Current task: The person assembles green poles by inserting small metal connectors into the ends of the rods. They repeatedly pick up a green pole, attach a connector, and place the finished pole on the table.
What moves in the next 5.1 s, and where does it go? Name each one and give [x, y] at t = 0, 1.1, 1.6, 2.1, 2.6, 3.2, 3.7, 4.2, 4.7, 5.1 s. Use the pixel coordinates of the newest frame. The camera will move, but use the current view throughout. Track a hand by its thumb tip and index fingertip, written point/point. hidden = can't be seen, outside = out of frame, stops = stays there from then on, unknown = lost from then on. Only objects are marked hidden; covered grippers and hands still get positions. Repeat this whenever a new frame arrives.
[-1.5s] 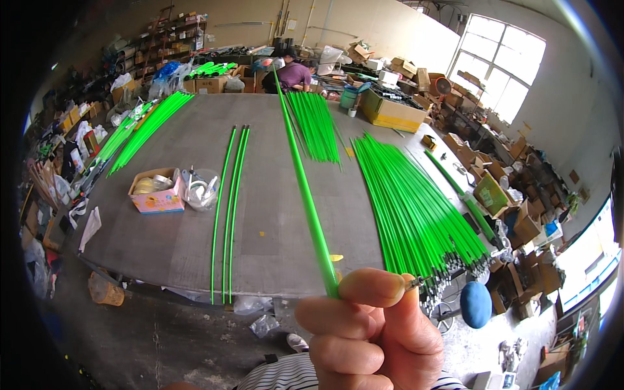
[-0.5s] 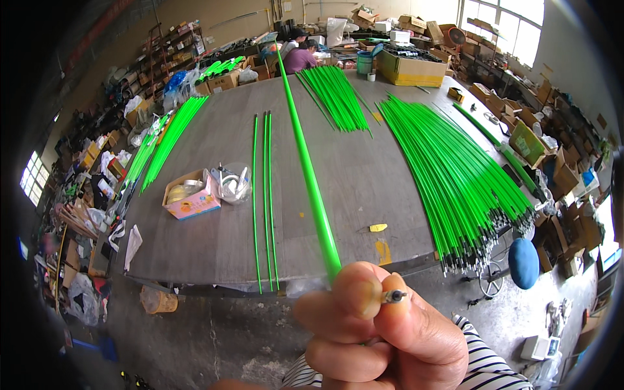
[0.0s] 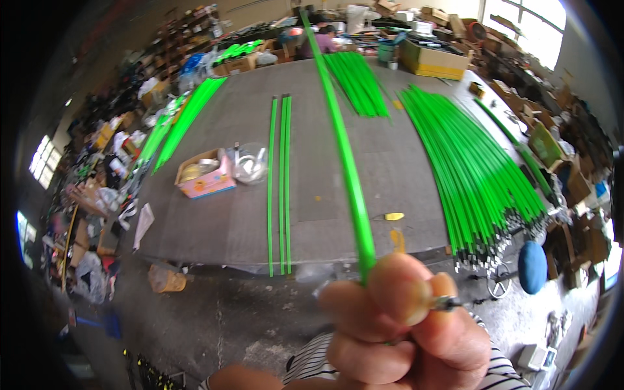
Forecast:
green pole with black end: [336, 117] [393, 95] [298, 147] [292, 163] [341, 153] [343, 141] [358, 132] [338, 156] [350, 177] [341, 190]
small metal connector: [445, 303] [383, 121] [335, 153] [355, 214] [383, 211] [381, 196] [389, 168] [346, 184] [359, 215] [390, 278]
left hand: outside [350, 297]/[350, 304] [394, 385]/outside unknown
right hand: [456, 266]/[407, 276] [393, 128]/[385, 135] [349, 159]/[340, 176] [376, 218]/[360, 237] [400, 217]/[384, 235] [398, 203]/[388, 231] [399, 169]/[400, 203] [352, 185]/[348, 193] [366, 213]/[360, 217] [395, 273]/[393, 285]

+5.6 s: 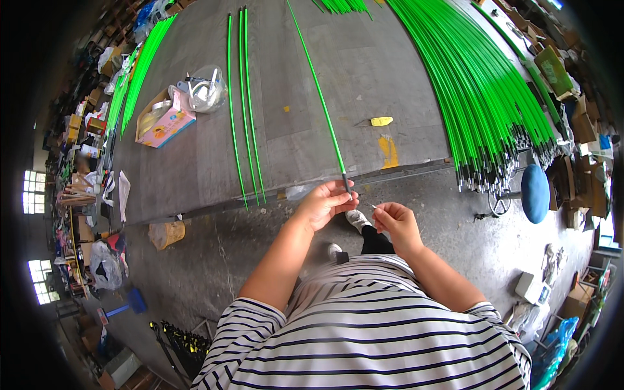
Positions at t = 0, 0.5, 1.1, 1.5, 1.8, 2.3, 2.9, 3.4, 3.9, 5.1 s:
green pole with black end: [323, 100] [337, 101] [337, 97] [330, 92] [318, 95] [308, 95] [306, 108] [297, 106] stops
small metal connector: [374, 207] [377, 204] [379, 200] [372, 202] [367, 204] [359, 207] [347, 205] hidden hidden [350, 213]
left hand: [348, 195]/[352, 183] [368, 193]/[368, 186] [371, 191]/[371, 184] [369, 196]/[370, 188] [362, 196]/[363, 191] [353, 199]/[356, 193] [344, 204]/[350, 201] [338, 194]/[341, 194] [343, 216]/[346, 209] [344, 203]/[347, 206]
right hand: [378, 210]/[376, 213] [377, 208]/[377, 210] [380, 205]/[378, 207] [375, 203]/[369, 215] [370, 201]/[360, 211] [359, 210]/[352, 215] [352, 206]/[347, 211] [350, 222]/[348, 226] [358, 231]/[356, 234] [355, 213]/[353, 215]

